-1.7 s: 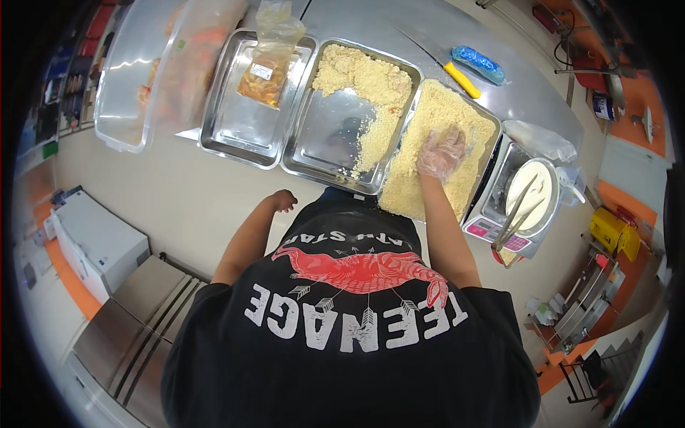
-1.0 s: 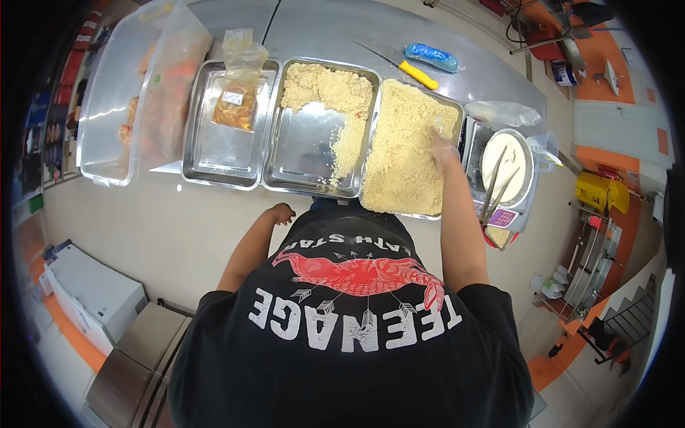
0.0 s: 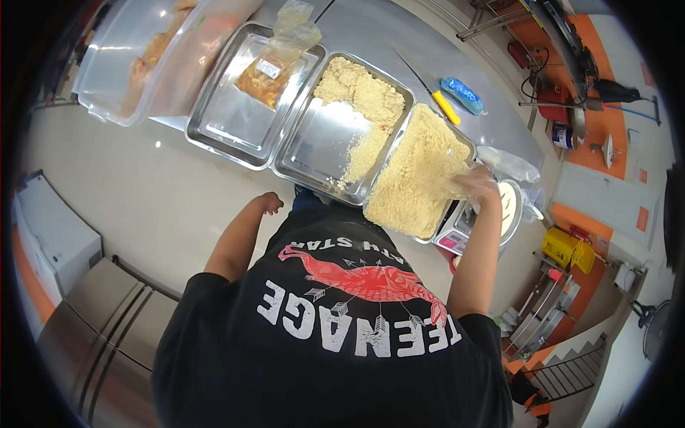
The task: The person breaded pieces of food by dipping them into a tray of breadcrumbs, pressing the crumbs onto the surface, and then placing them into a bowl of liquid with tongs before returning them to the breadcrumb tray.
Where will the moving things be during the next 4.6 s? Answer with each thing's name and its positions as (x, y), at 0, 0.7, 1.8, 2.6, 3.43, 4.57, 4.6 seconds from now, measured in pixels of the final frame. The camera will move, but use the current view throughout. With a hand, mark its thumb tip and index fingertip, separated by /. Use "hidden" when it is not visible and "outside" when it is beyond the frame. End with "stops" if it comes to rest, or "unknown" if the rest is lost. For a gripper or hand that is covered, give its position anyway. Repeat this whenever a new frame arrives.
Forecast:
crumb-coated food piece: (460, 184) (464, 172) (387, 121) (351, 116) (360, 119) stops
left hand: (280, 205)/(276, 208) (272, 206)/(270, 209) (258, 219)/(259, 221) (254, 210)/(256, 211) (252, 211)/(255, 212) stops
right hand: (456, 179)/(466, 166) (463, 165)/(471, 153) (386, 123)/(389, 112) (357, 116)/(360, 118) (433, 133)/(436, 138) (438, 140)/(442, 138) (430, 131)/(433, 129)

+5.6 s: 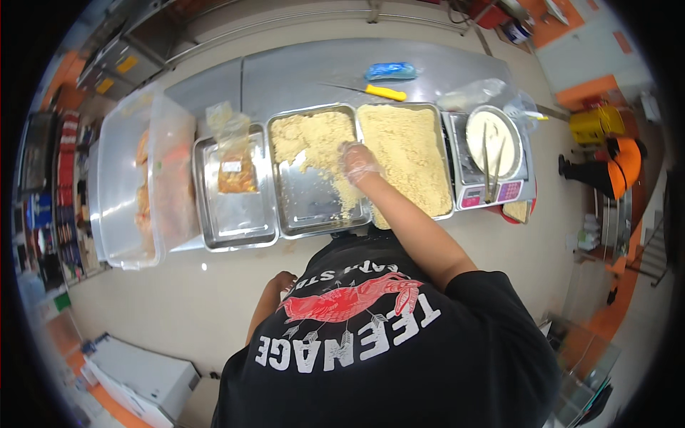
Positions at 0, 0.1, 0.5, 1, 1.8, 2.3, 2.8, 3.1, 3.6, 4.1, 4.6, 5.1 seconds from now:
metal tongs: (491, 166) (491, 166) (491, 166) (491, 166) (491, 166) (491, 166) (491, 166) (491, 166) (491, 166) (491, 166) (496, 148) (524, 162)
left hand: (295, 278)/(297, 279) (295, 270)/(296, 271) (326, 246)/(327, 248) (368, 256)/(357, 248) (375, 247)/(365, 251) (367, 265)/(367, 265) (373, 257)/(370, 258) (360, 275)/(359, 275) (336, 269)/(336, 269) (320, 256)/(318, 259) (335, 244)/(332, 247) (350, 256)/(351, 258)
right hand: (342, 158)/(342, 150) (351, 153)/(351, 150) (406, 153)/(410, 155) (413, 166)/(418, 157) (486, 170)/(498, 163) (506, 169)/(505, 165) (422, 201)/(418, 194) (405, 211)/(400, 207) (402, 153)/(397, 149) (429, 148)/(424, 143) (491, 165)/(497, 165) (527, 170)/(527, 173)

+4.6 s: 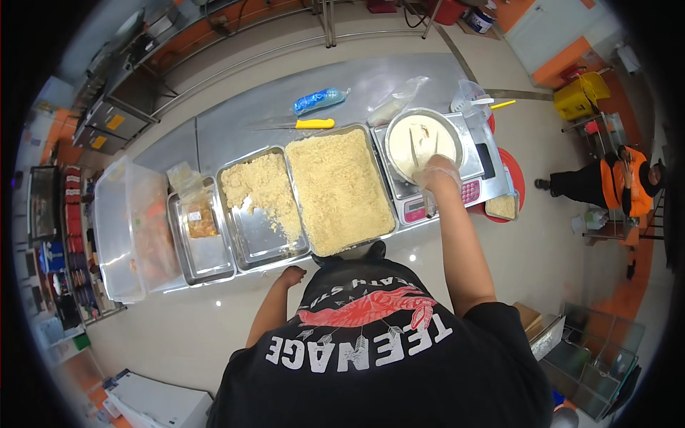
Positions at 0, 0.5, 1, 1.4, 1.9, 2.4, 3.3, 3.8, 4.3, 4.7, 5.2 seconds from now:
metal tongs: (424, 152) (455, 159) (428, 159) (433, 158) (458, 137) (448, 131) (472, 121) (459, 122) (449, 159) (466, 149) (450, 142)
batter-coated food piece: (424, 132) (424, 132) (424, 132) (415, 135) (423, 134) (419, 136) (431, 124) (420, 124) (422, 156) stops
left hand: (303, 272)/(302, 275) (318, 282)/(320, 284) (333, 291)/(331, 290) (334, 284)/(335, 285) (323, 287)/(323, 289) (326, 287)/(324, 290) (335, 280)/(332, 285) (333, 282)/(332, 285) (329, 289)/(332, 286) (329, 281)/(330, 282) (329, 287)/(331, 286)
right hand: (419, 171)/(430, 169) (458, 168)/(463, 170) (440, 178)/(442, 178) (450, 178)/(452, 177) (471, 142)/(479, 144) (467, 135)/(473, 135) (498, 136)/(492, 129) (499, 135)/(484, 120) (482, 169)/(473, 152) (486, 160)/(492, 158) (466, 147)/(476, 151)

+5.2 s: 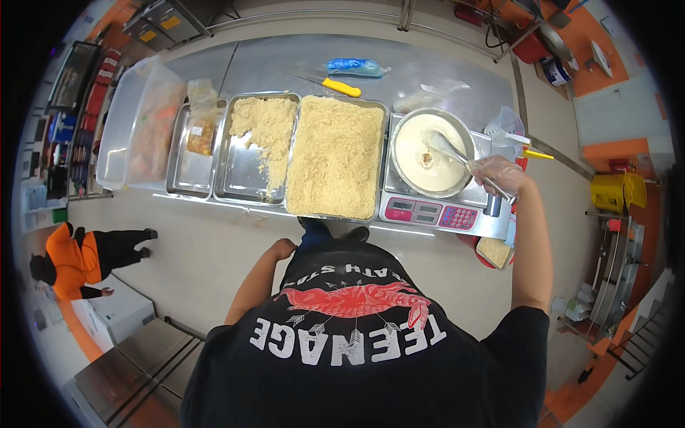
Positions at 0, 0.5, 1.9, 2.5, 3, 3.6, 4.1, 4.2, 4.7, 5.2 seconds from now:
metal tongs: (462, 159) (476, 159) (472, 168) (465, 171) (439, 176) (438, 174) (442, 173) (434, 173) stops
batter-coated food piece: (428, 156) (446, 140) (447, 142) (444, 141) (418, 143) (420, 140) (424, 142) (418, 142) stops
left hand: (293, 248)/(296, 248) (299, 250)/(296, 251) (294, 255)/(295, 254) (287, 245)/(288, 245) (276, 235)/(274, 235) (259, 230)/(259, 230) (257, 230)/(258, 229) (258, 229)/(259, 229) stops
right hand: (476, 172)/(485, 181) (488, 188)/(487, 178) (479, 198)/(485, 187) (471, 202)/(479, 192) (439, 204)/(448, 196) (430, 207)/(434, 199) (436, 206)/(440, 200) (430, 203)/(433, 197) stops

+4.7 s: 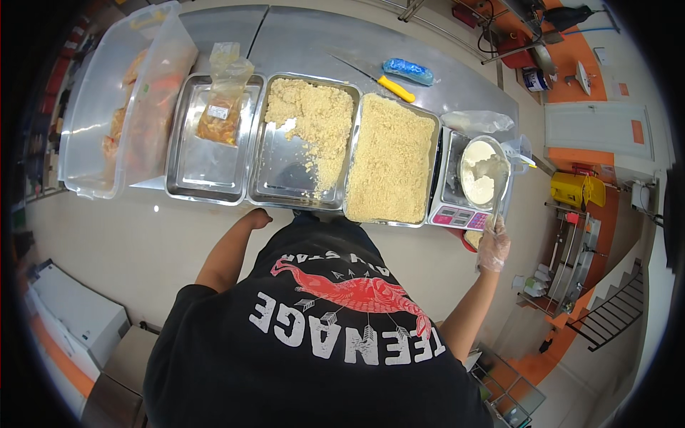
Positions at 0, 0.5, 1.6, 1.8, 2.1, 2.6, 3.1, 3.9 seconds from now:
metal tongs: (499, 197) (500, 196) (435, 188) (447, 187) (488, 187) (489, 176) stops
batter-coated food piece: (486, 168) (485, 168) (409, 155) (409, 155) (409, 155) (409, 155) (409, 155) hidden
right hand: (489, 218)/(488, 214) (488, 218)/(488, 213) (426, 204)/(434, 202) (437, 205)/(445, 207) (473, 193)/(480, 203) (461, 179)/(457, 195) (426, 164)/(413, 159) (422, 164)/(413, 167)

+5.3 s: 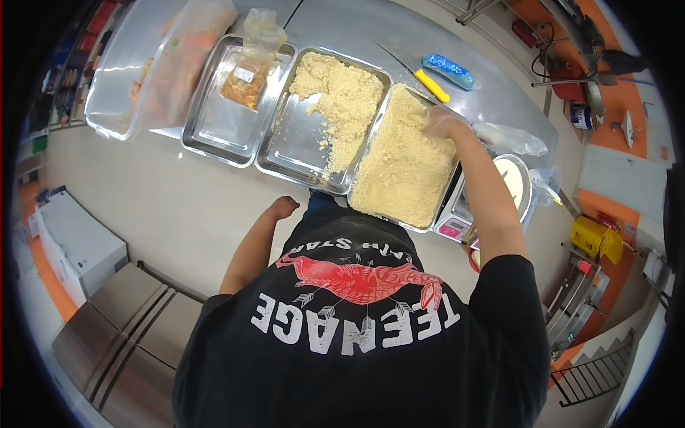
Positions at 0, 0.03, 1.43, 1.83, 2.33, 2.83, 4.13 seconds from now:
right hand: (427, 127)/(427, 119) (431, 130)/(431, 123) (406, 142)/(420, 124) (403, 140)/(423, 121) (402, 129)/(408, 116) (434, 142)/(444, 137) (408, 127)/(425, 117)

